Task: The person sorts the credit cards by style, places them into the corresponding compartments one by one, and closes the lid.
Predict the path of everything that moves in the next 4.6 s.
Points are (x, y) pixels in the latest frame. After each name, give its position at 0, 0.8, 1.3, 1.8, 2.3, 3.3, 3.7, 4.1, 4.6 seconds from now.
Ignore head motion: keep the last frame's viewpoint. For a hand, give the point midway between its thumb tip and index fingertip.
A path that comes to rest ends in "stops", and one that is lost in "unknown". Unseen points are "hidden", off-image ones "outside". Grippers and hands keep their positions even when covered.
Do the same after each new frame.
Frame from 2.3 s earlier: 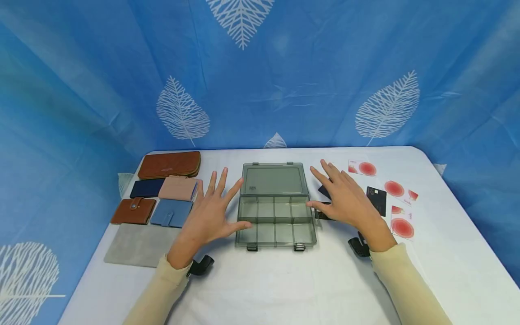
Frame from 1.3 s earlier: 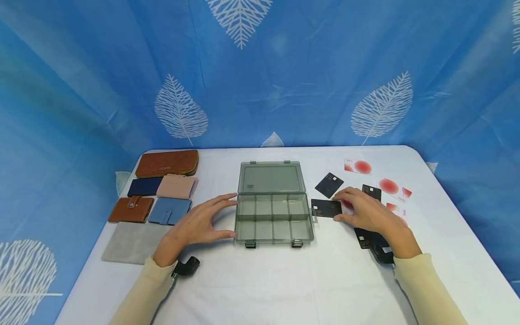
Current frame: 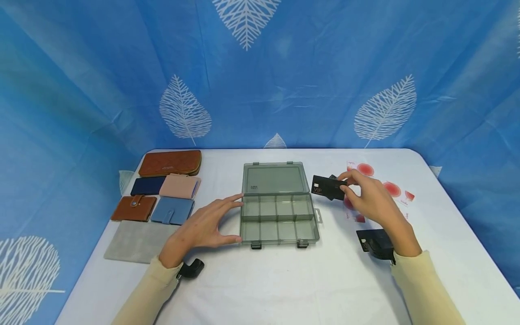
black credit card: (328, 188) (272, 206) (264, 210) (261, 209) stops
right hand: (343, 186) (283, 201) (275, 207) (270, 208) (268, 213) (274, 211) (298, 198) (330, 194) (353, 206)

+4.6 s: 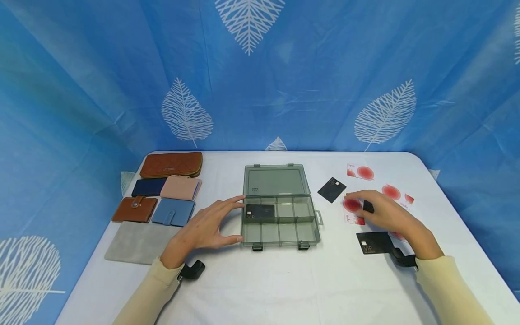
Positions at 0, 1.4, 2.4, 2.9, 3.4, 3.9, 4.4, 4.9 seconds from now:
red and white credit card: (353, 211) (349, 216) (351, 215) (352, 214) (338, 198) (304, 200) (281, 222) (270, 233)
right hand: (354, 209) (356, 217) (359, 217) (361, 213) (348, 196) (313, 199) (289, 218) (278, 229)

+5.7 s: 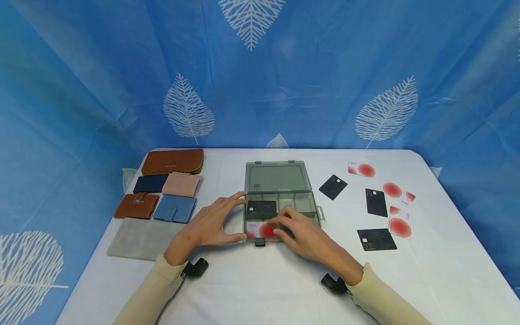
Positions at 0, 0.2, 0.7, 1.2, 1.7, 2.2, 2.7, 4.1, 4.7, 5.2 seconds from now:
right hand: (273, 229) (271, 229) (272, 234) (273, 235) (288, 219) (319, 187) (330, 191) (348, 192) (347, 191) (347, 181)

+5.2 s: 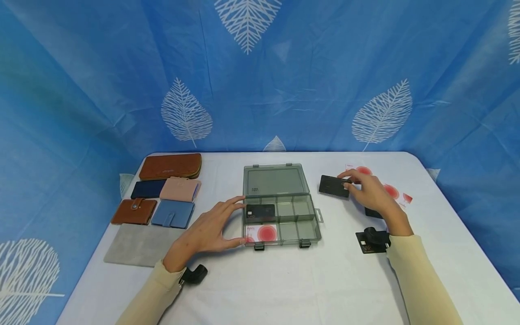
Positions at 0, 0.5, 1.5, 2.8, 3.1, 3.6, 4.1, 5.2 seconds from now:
black credit card: (335, 186) (315, 185) (273, 207) (261, 211) stops
black credit card: (373, 212) (373, 212) (373, 212) (373, 212) (373, 212) (373, 212) (373, 212) (377, 202)
right hand: (345, 183) (326, 182) (280, 202) (270, 212) (269, 214) (272, 213) (309, 194) (376, 205)

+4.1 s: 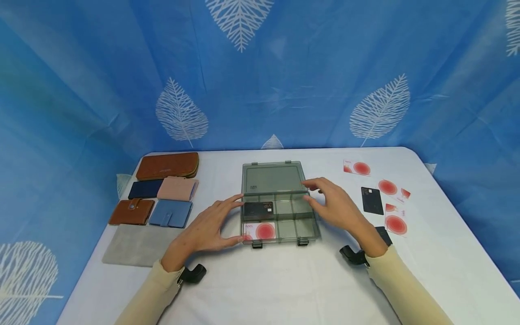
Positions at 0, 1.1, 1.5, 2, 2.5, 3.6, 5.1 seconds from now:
black credit card: (372, 200) (373, 201) (367, 200) (363, 199) (358, 197) (302, 189) (266, 210)
right hand: (306, 192) (374, 202) (371, 203) (371, 202) (368, 201) (312, 185) (276, 208)

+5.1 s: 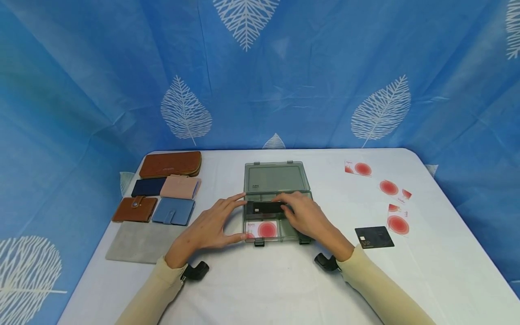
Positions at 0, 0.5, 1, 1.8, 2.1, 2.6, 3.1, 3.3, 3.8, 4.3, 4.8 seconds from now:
black credit card: (375, 237) (375, 237) (375, 237) (375, 237) (375, 237) (375, 237) (375, 237) (373, 234) (373, 234) (370, 228) (360, 221)
right hand: (279, 205) (274, 204) (272, 209) (274, 209) (293, 204) (331, 211) (366, 227) (375, 233) (381, 239) (377, 233) (370, 221)

